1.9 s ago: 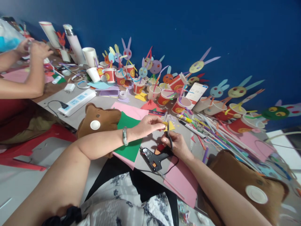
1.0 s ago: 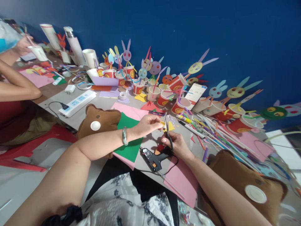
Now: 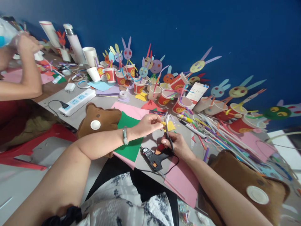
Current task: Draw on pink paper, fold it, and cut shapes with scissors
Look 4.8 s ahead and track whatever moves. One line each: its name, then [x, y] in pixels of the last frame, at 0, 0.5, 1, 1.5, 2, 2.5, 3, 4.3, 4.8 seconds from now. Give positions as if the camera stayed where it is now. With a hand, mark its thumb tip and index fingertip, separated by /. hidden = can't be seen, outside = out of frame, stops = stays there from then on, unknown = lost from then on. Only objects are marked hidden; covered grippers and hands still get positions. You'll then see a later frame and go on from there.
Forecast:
black-handled scissors: [168, 133] [168, 133] [168, 133] [166, 134] [166, 134] [166, 134] [173, 133] [175, 125] [174, 126]
small yellow paper piece: [164, 124] [164, 125] [164, 125] [163, 125] [163, 126] [162, 125] [158, 119] hidden hidden
left hand: [164, 126]/[161, 126] [164, 126]/[162, 126] [164, 125]/[162, 126] [162, 125]/[160, 127] [161, 127]/[161, 128] [161, 127]/[161, 129] [159, 117]/[157, 121] [148, 125]/[147, 126] [146, 126]/[146, 120]
right hand: [160, 139]/[164, 143] [160, 139]/[164, 143] [161, 139]/[166, 145] [161, 142]/[165, 146] [162, 142]/[166, 147] [160, 143]/[165, 146] [168, 132]/[173, 136] [178, 130]/[178, 128] [178, 131]/[177, 127]

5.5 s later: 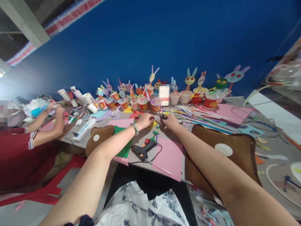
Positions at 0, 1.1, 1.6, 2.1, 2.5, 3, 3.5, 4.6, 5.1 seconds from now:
left hand: [153, 120]/[154, 119] [140, 123]/[139, 121] [134, 135]/[134, 129] unknown

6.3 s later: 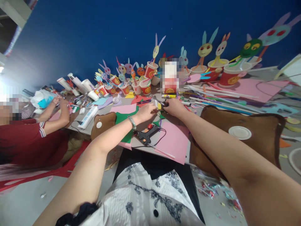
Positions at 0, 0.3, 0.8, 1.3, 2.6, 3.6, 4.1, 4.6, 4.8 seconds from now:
black-handled scissors: [163, 103] [163, 103] [163, 104] [149, 118] [148, 121] [188, 88] [191, 88] [192, 87] [195, 85]
left hand: [155, 113]/[156, 114] [143, 120]/[142, 121] [137, 123]/[137, 122] [137, 123]/[132, 123] [134, 120]/[133, 124] unknown
right hand: [165, 107]/[165, 107] [164, 107]/[165, 107] [163, 107]/[164, 107] [154, 113]/[155, 116] [153, 117]/[155, 120] [182, 86]/[183, 88] [186, 84]/[190, 86] [187, 83]/[190, 85] [190, 83]/[191, 83]

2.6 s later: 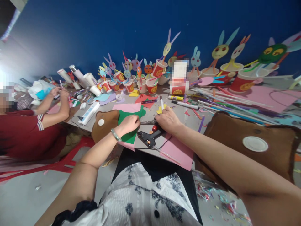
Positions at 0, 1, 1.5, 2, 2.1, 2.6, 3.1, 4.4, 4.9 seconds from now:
black-handled scissors: [152, 122] [199, 91] [202, 91] [204, 90] [207, 89] [209, 88] [204, 88] [196, 90] [193, 92]
right hand: [159, 118]/[160, 122] [192, 89]/[194, 91] [197, 87]/[202, 89] [199, 86]/[202, 88] [201, 86]/[203, 87] [205, 82]/[206, 86] [197, 86]/[198, 90] [189, 89]/[190, 93] [187, 91]/[189, 93]

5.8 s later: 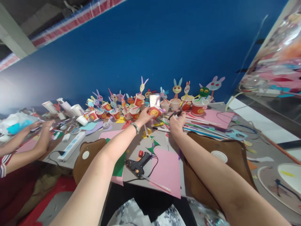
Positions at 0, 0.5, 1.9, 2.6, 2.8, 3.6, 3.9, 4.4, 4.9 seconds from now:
black-handled scissors: [178, 114] [165, 117] [169, 116] [169, 115] [169, 116] [160, 121] [155, 124] [152, 133] [154, 146]
right hand: [171, 112]/[175, 111] [158, 116]/[164, 114] [162, 115]/[166, 114] [164, 114]/[168, 113] [164, 114]/[169, 113] [155, 121]/[158, 121] [151, 125]/[155, 124] [153, 139]/[155, 136] [155, 152]/[157, 148]

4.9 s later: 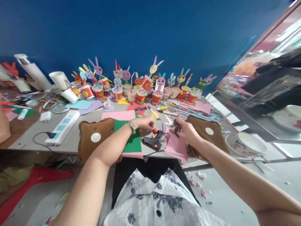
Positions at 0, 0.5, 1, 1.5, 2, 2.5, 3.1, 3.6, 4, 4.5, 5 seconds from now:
black-handled scissors: [174, 124] [172, 148] [205, 132] [208, 138] [212, 137] [213, 136] [213, 136] [213, 136] hidden hidden hidden
pink paper sheet: [176, 145] [176, 145] [176, 145] [176, 145] [176, 145] [176, 145] [176, 145] [179, 137] [186, 132] [168, 105] [156, 111]
small red sharpener: [154, 131] [155, 130] [151, 121] [147, 116] hidden hidden [145, 117] [145, 117] [145, 117] hidden hidden
left hand: [151, 131]/[151, 129] [153, 133]/[156, 130] [152, 126]/[152, 125] [149, 118]/[148, 119] [146, 117]/[145, 118] [145, 116]/[146, 117] [164, 138]/[159, 135] [163, 143]/[159, 137] [163, 144]/[159, 138] [165, 122]/[160, 120] [153, 107]/[148, 107]
right hand: [171, 130]/[173, 127] [171, 151]/[174, 148] [202, 137]/[204, 134] [213, 138]/[212, 145] [212, 139]/[210, 141] [180, 161]/[181, 151] [185, 154]/[182, 154] [195, 143]/[190, 145] [202, 128]/[199, 127] [180, 106]/[182, 109] [165, 111]/[165, 114]

